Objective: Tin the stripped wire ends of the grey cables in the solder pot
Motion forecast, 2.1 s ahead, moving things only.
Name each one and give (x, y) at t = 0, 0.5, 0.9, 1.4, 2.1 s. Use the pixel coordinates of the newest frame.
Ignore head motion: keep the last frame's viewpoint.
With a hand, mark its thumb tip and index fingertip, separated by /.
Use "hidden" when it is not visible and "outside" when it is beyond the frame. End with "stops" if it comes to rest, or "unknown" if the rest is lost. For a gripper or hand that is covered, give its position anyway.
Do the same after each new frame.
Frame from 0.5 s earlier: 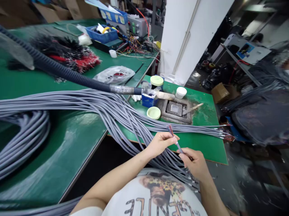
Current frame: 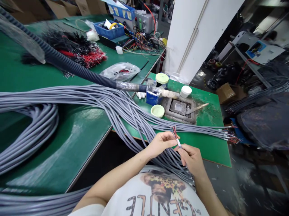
grey cable with stripped wire ends: (181, 148) (178, 144) (177, 145) (175, 144) (174, 144)
left hand: (178, 143)/(178, 140) (172, 135)/(171, 136) (173, 135)/(174, 132) (170, 131)/(169, 131) (171, 137)/(173, 133)
right hand: (178, 149)/(175, 153) (176, 145)/(174, 151) (175, 146)/(173, 152) stops

